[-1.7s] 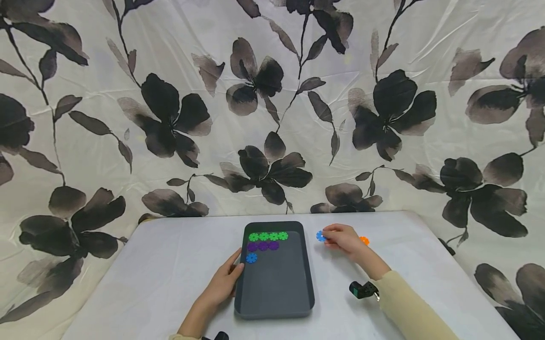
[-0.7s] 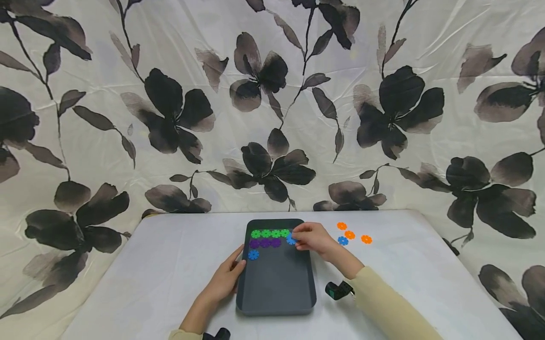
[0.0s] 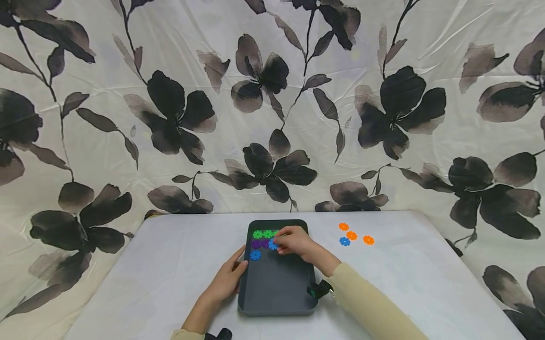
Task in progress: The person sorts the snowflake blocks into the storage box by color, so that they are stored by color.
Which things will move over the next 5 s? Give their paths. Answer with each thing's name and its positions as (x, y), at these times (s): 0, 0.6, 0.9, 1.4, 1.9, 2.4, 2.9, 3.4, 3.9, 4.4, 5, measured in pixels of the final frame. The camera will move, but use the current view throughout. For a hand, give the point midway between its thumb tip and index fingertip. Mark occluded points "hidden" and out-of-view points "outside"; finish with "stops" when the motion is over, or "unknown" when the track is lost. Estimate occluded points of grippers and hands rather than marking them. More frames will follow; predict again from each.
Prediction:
blue snowflake block: (273, 245) (267, 248) (266, 251) stops
right hand: (266, 238) (260, 242) (259, 245) (258, 246) (258, 245) (259, 248) (260, 251) (260, 251) (259, 250) (263, 242) (288, 230)

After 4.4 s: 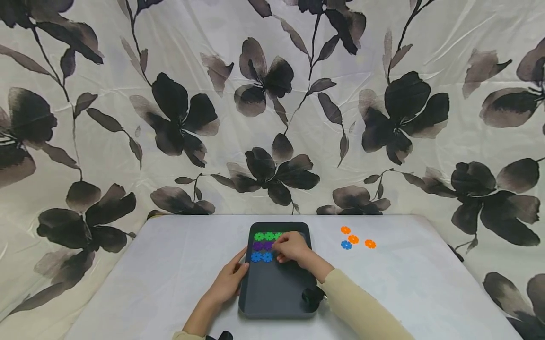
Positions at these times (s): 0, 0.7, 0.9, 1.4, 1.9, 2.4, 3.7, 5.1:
blue snowflake block: (346, 245) (346, 245) (346, 245) (346, 245) (346, 245) (346, 245) (335, 242) (292, 241)
right hand: (265, 245) (290, 233) (303, 232) (324, 234) (335, 237) (337, 241) (327, 238) (285, 235)

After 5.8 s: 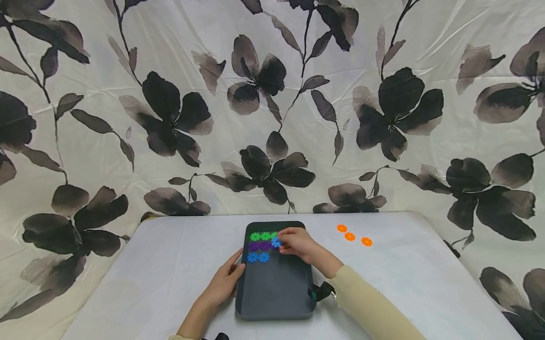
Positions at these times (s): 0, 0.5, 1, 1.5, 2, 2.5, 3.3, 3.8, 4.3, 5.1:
blue snowflake block: (276, 242) (273, 246) (273, 250) (275, 254) stops
right hand: (270, 236) (267, 239) (268, 244) (268, 247) (269, 250) (268, 251) (267, 251) (268, 251) (273, 235) (331, 224)

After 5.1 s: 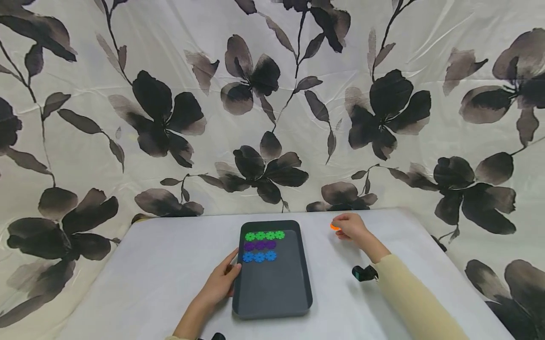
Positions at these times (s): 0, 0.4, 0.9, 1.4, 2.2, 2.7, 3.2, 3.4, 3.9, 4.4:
orange snowflake block: (359, 239) (359, 239) (359, 239) (359, 239) (355, 237) (331, 240) (311, 240) (300, 242) (277, 250) (269, 253)
right hand: (324, 222) (346, 232) (351, 237) (351, 238) (344, 236) (322, 238) (301, 237) (292, 239) (268, 247) (260, 250)

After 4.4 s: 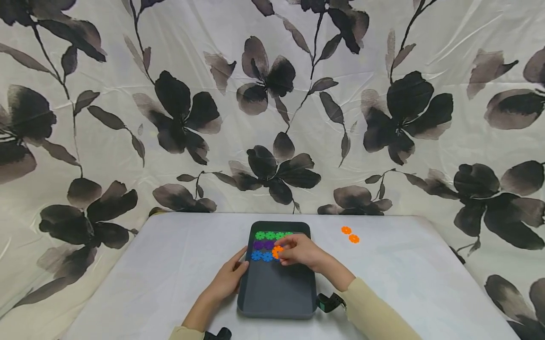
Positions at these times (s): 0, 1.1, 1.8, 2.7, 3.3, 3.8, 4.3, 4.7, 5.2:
orange snowflake block: (278, 252) (255, 263) stops
right hand: (269, 249) (247, 260) (246, 265) (247, 265) (247, 267) (247, 265) (268, 236) (305, 221) (336, 223)

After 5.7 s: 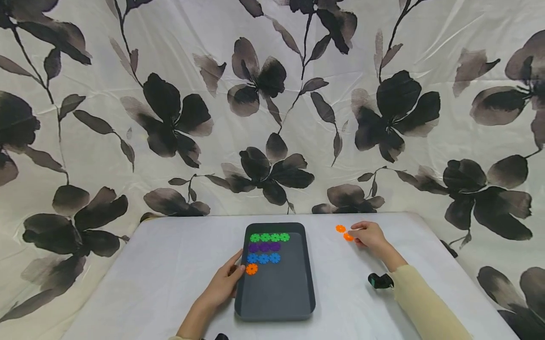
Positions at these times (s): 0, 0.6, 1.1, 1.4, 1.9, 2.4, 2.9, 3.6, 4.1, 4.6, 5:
orange snowflake block: (348, 237) (348, 236) (348, 236) (348, 235) (341, 231) (315, 231) (288, 245) (269, 254) (265, 257) (265, 263) (263, 266)
right hand: (341, 230) (341, 236) (341, 236) (340, 236) (334, 229) (307, 227) (281, 239) (261, 248) (258, 254) (259, 258) (257, 260)

